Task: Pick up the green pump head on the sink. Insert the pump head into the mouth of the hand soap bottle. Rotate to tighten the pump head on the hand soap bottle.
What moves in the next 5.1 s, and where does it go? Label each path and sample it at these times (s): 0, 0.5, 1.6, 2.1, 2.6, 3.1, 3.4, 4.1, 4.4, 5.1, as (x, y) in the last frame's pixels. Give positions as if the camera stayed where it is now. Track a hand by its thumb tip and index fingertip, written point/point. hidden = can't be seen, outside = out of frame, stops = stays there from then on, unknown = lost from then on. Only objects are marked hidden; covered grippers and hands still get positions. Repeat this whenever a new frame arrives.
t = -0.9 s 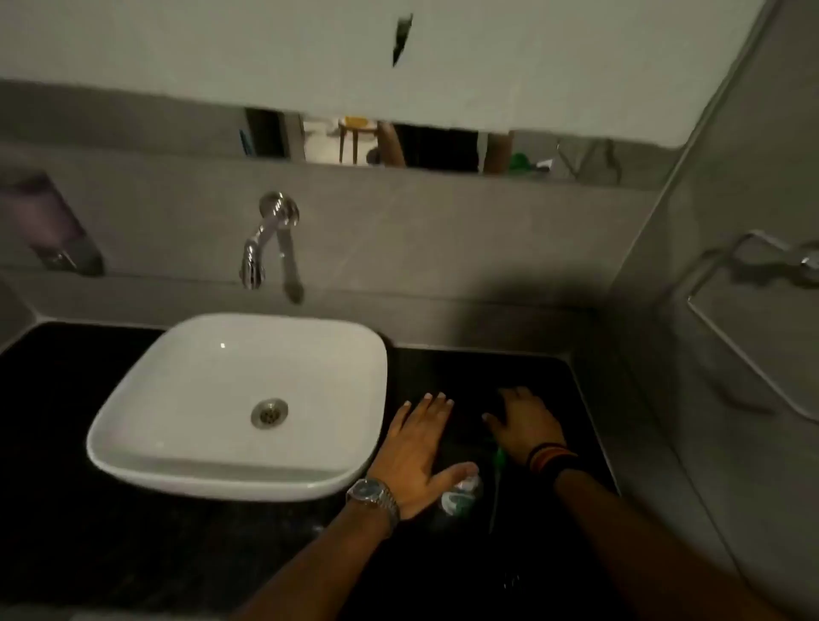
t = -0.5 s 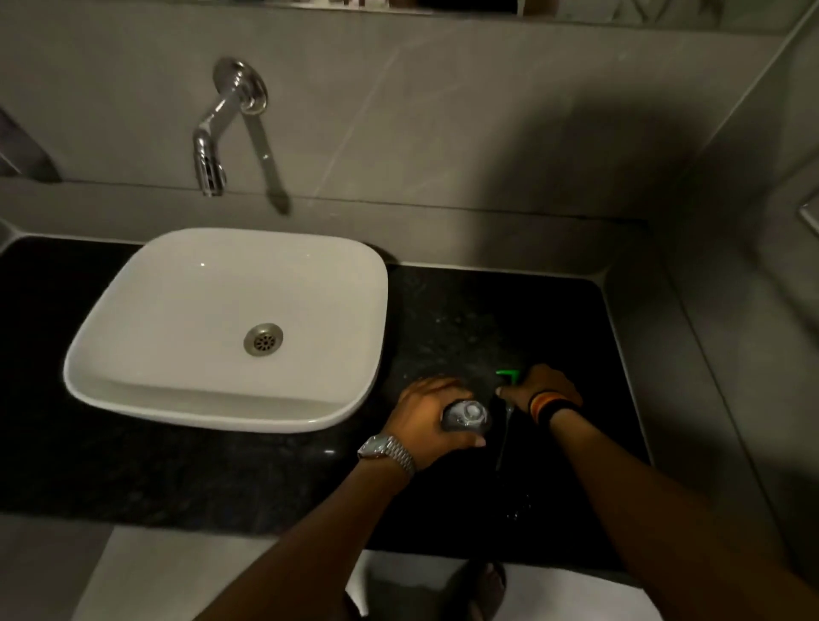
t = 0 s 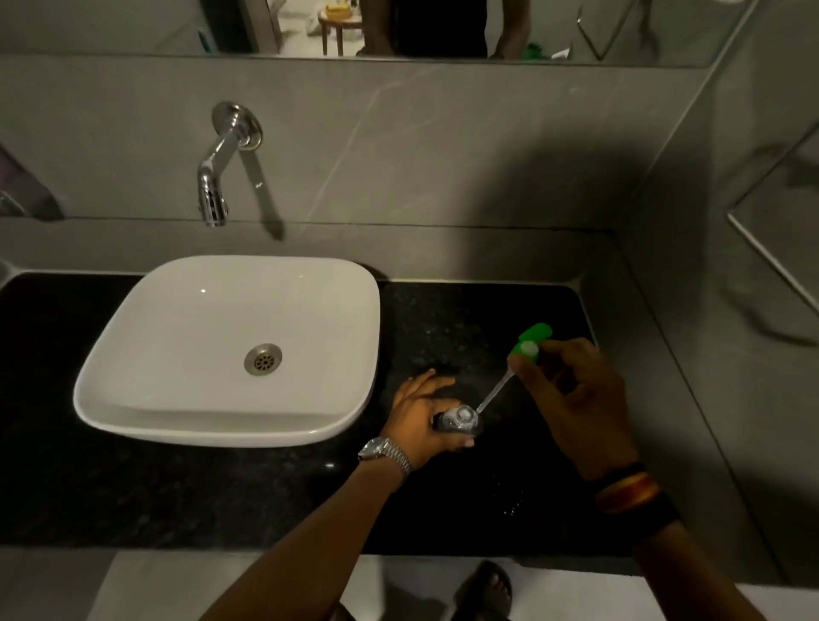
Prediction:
green pump head with tube: (530, 343) (469, 392) (469, 400) (471, 406) (473, 411) (467, 415) (464, 411) (472, 405) (475, 411) (475, 414)
right hand: (519, 360)/(528, 356) (466, 407)/(468, 393) (454, 417)/(471, 410) (450, 420)/(480, 415) (457, 426)/(472, 397) (463, 427)/(469, 408) (463, 427)/(463, 399) (457, 422)/(461, 405) (459, 417)/(472, 410) (454, 423)/(461, 391)

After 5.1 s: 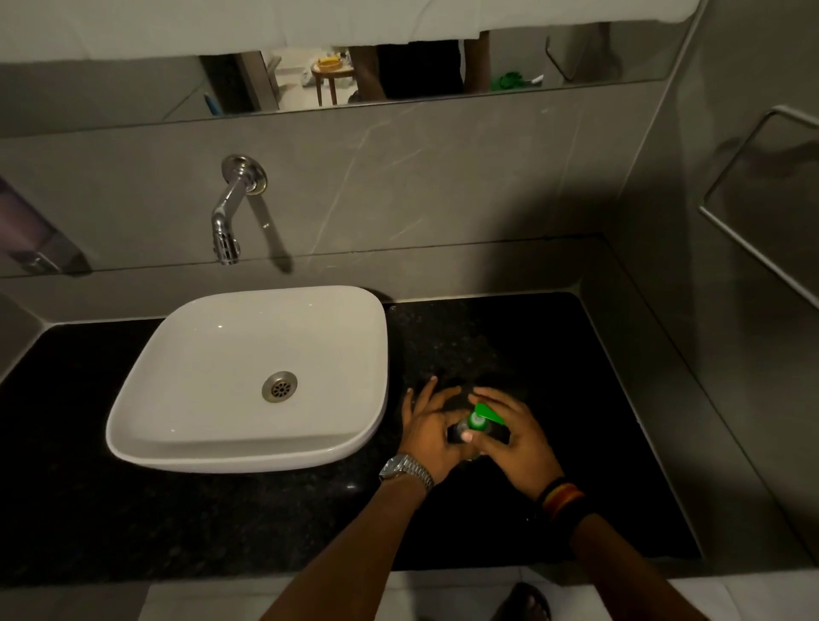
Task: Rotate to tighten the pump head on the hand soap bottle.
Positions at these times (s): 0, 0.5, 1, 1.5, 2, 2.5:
right hand: (466, 430)/(470, 398) (465, 426)/(477, 406) (471, 431)/(482, 410) (473, 434)/(479, 406) (476, 427)/(483, 408) (490, 413)/(468, 415)

